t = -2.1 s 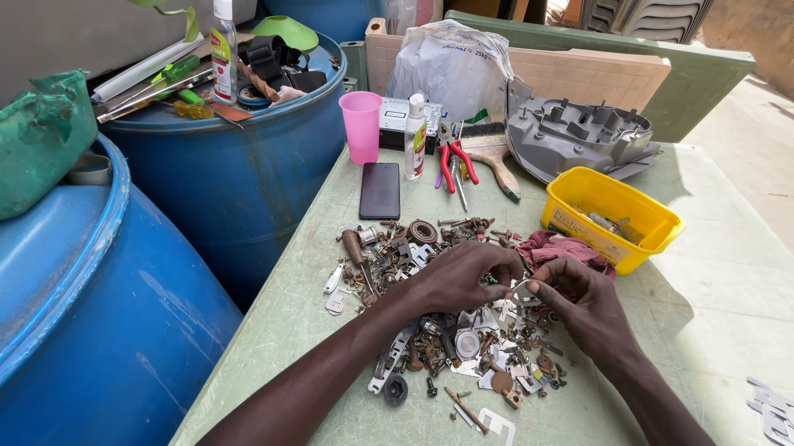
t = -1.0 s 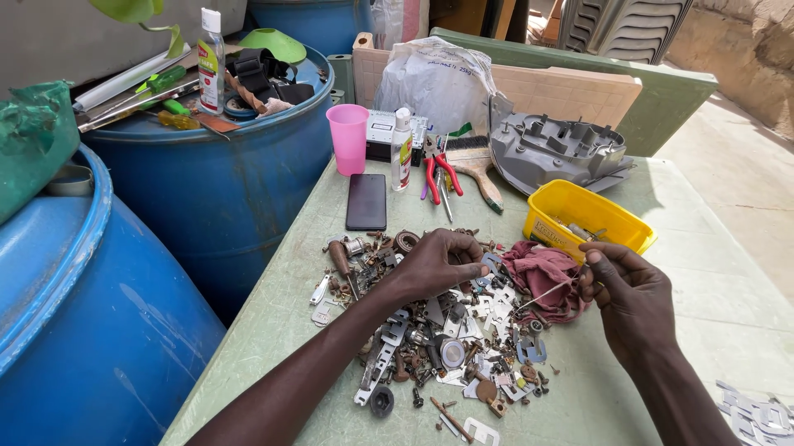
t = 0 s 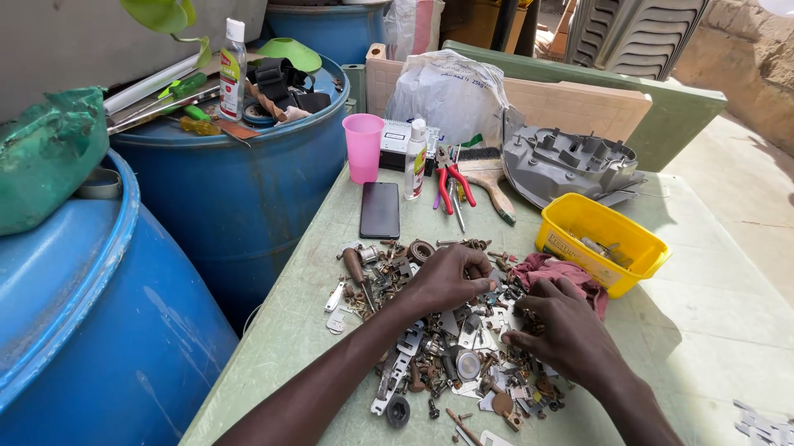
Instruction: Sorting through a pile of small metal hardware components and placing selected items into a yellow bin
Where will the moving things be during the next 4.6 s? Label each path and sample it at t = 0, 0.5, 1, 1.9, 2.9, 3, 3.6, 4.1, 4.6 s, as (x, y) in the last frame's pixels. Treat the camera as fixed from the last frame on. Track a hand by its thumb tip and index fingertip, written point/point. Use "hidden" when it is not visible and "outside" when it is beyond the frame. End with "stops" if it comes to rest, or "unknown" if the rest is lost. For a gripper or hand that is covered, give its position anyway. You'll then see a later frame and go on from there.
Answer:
bunch of flat notched metal plates: hidden hidden (512, 300) (503, 288) (586, 325) (582, 321) (555, 302) (534, 287) (543, 296)
left hand: (494, 288)/(490, 287) (495, 287)/(488, 289) (504, 285)/(502, 285) (504, 285)/(501, 283) (511, 308)/(511, 302) (498, 294)/(496, 303) (482, 297)/(476, 294) (519, 291)/(529, 290) (538, 291)/(535, 275)
right hand: (501, 339)/(521, 325) (494, 334)/(510, 323) (519, 304)/(516, 289) (519, 305)/(515, 292) (581, 273)/(581, 298) (558, 284)/(579, 309) (508, 314)/(513, 304) (530, 294)/(533, 294) (535, 284)/(531, 293)

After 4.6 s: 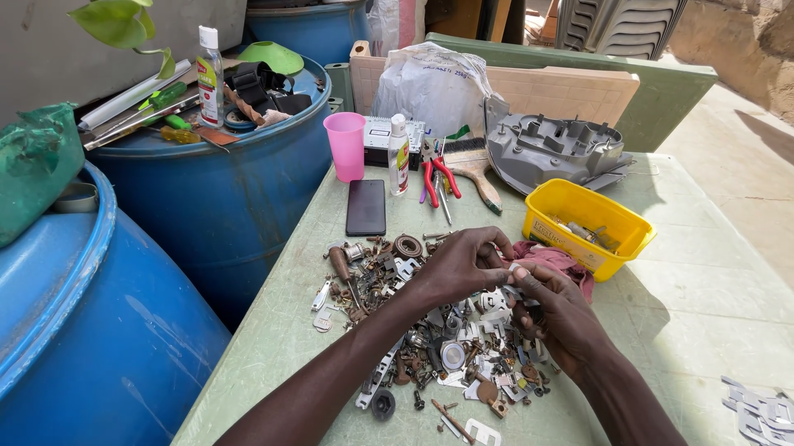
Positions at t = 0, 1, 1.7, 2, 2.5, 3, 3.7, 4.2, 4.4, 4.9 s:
bunch of flat notched metal plates: (521, 282) hidden hidden hidden (504, 273) (505, 272) (504, 277) (518, 293) (512, 300) (603, 234)
left hand: (515, 279)/(512, 262) (475, 239)/(483, 231) (469, 241)/(486, 241) (481, 261)/(484, 260) (498, 264)/(497, 270) (499, 262)/(491, 268) (496, 255)/(493, 275) (469, 202)/(500, 224) (521, 234)/(542, 244) (473, 203)/(480, 202)
right hand: (513, 271)/(510, 281) (515, 282)/(508, 288) (500, 307)/(506, 301) (498, 289)/(499, 298) (509, 267)/(506, 285) (512, 261)/(507, 273) (500, 267)/(498, 270) (507, 260)/(499, 265) (502, 266)/(494, 267) (603, 193)/(599, 200)

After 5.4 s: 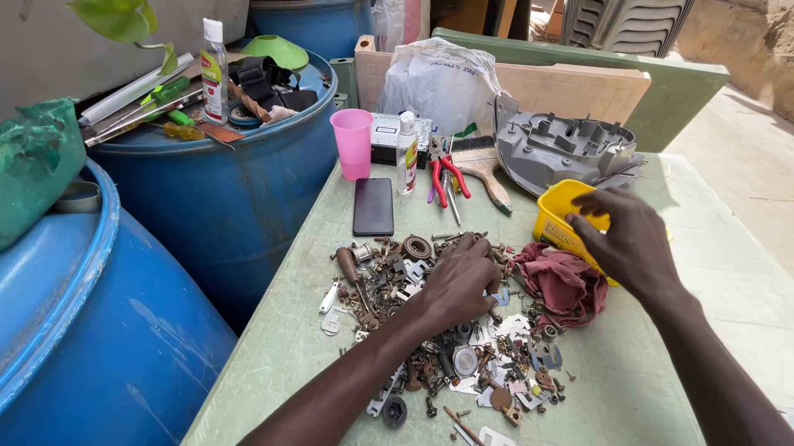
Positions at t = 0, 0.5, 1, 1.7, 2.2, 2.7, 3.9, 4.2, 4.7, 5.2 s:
bunch of flat silver metal brackets: hidden hidden (522, 318) (535, 306) (550, 315) (606, 305) (583, 325) (535, 341) (557, 329) (563, 350)
left hand: (493, 305)/(488, 299) (488, 298)/(490, 299) (500, 288)/(500, 284) (522, 282)/(517, 288) (537, 279)/(536, 287) (539, 371)/(566, 362) (483, 296)/(477, 294) (503, 307)/(501, 305) (471, 387)/(484, 352) (467, 307)/(466, 288)
right hand: (566, 218)/(574, 203) (509, 326)/(518, 321) (526, 297)/(529, 305) (539, 284)/(544, 294) (534, 282)/(527, 296) (597, 268)/(578, 275) (570, 299)/(567, 303) (529, 310)/(512, 317) (547, 301)/(544, 304) (535, 311)/(521, 313)

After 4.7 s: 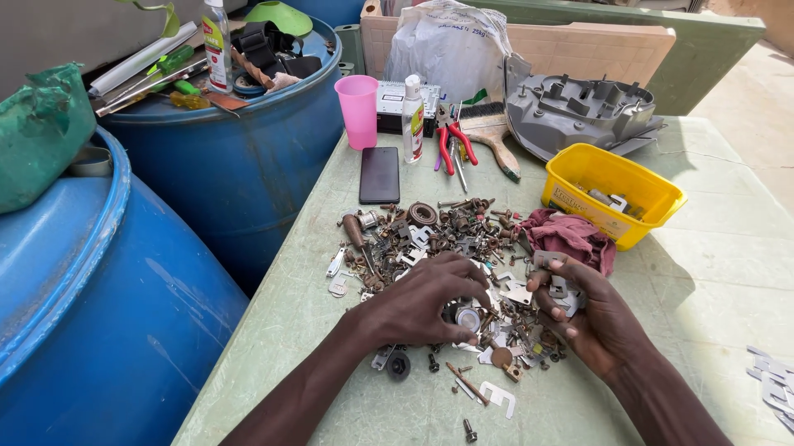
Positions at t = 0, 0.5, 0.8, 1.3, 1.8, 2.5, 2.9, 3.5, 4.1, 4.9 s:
bunch of flat silver metal brackets: (561, 290) (565, 310) (549, 300) (526, 284) (516, 278) (501, 267) (498, 288) (498, 287) (614, 219) outside
left hand: (473, 345)/(486, 312) (472, 270)/(471, 252) (446, 249)/(460, 236) (430, 261)/(433, 262) (403, 249)/(423, 259) (424, 282)/(420, 279) (441, 245)/(439, 240) (416, 291)/(417, 285) (395, 204)/(411, 200) (408, 213)/(426, 218)
right hand: (552, 262)/(548, 265) (539, 272)/(525, 275) (503, 290)/(498, 294) (512, 284)/(515, 284) (458, 284)/(460, 275) (484, 256)/(492, 258) (475, 263)/(458, 244) (478, 252)/(467, 248) (610, 170)/(617, 185) outside

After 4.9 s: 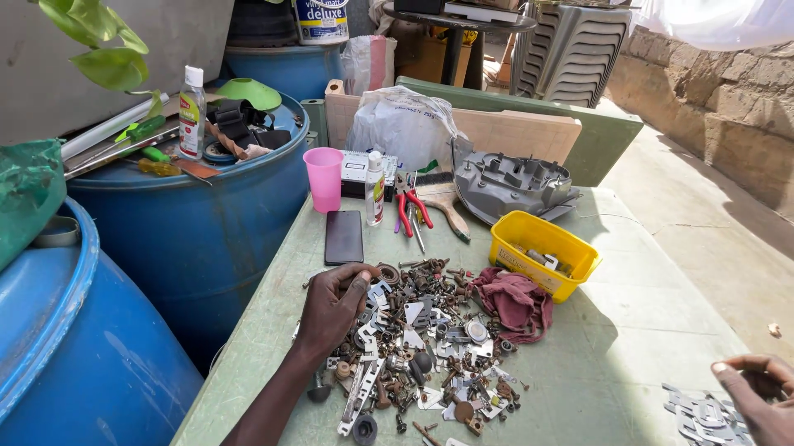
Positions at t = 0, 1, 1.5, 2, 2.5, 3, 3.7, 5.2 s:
bunch of flat notched metal plates: (543, 260) (543, 260) (543, 260) (543, 260) (542, 273) (548, 262) (558, 243) (535, 252)
left hand: (367, 274)/(382, 278) (502, 255)/(469, 230) (503, 258)/(478, 239) (497, 267)/(479, 239) stops
right hand: (719, 368)/(726, 371) (574, 279)/(584, 261) (570, 277)/(587, 256) (555, 272)/(549, 261) (550, 284)/(546, 276) (531, 285)/(528, 281) (564, 242)/(555, 231) (537, 264)/(529, 261)

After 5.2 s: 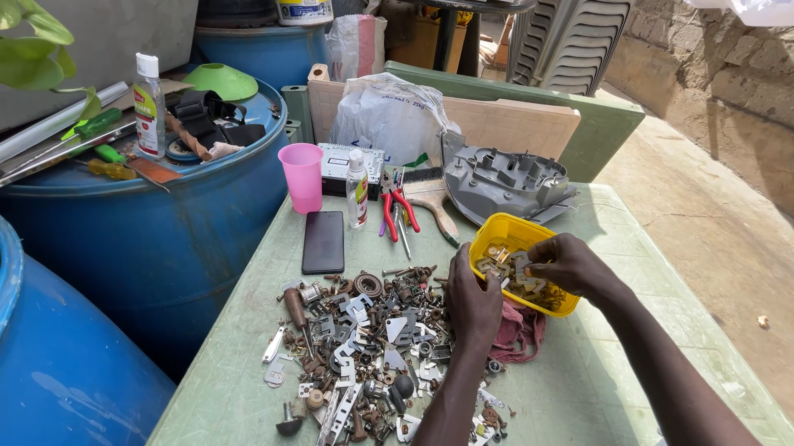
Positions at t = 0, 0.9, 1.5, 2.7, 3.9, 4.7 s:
bunch of flat notched metal plates: (527, 269) (617, 267) (666, 405) hidden hidden hidden
left hand: (487, 276)/(468, 246) (487, 274)/(465, 244) (486, 277)/(466, 246) (492, 271)/(483, 228) (504, 268)/(507, 269) (490, 273)/(493, 272)
right hand: (530, 273)/(521, 269) (607, 227)/(616, 251) (658, 427)/(642, 375) (556, 252)/(549, 242) (549, 268)/(551, 267) (510, 257)/(514, 260)

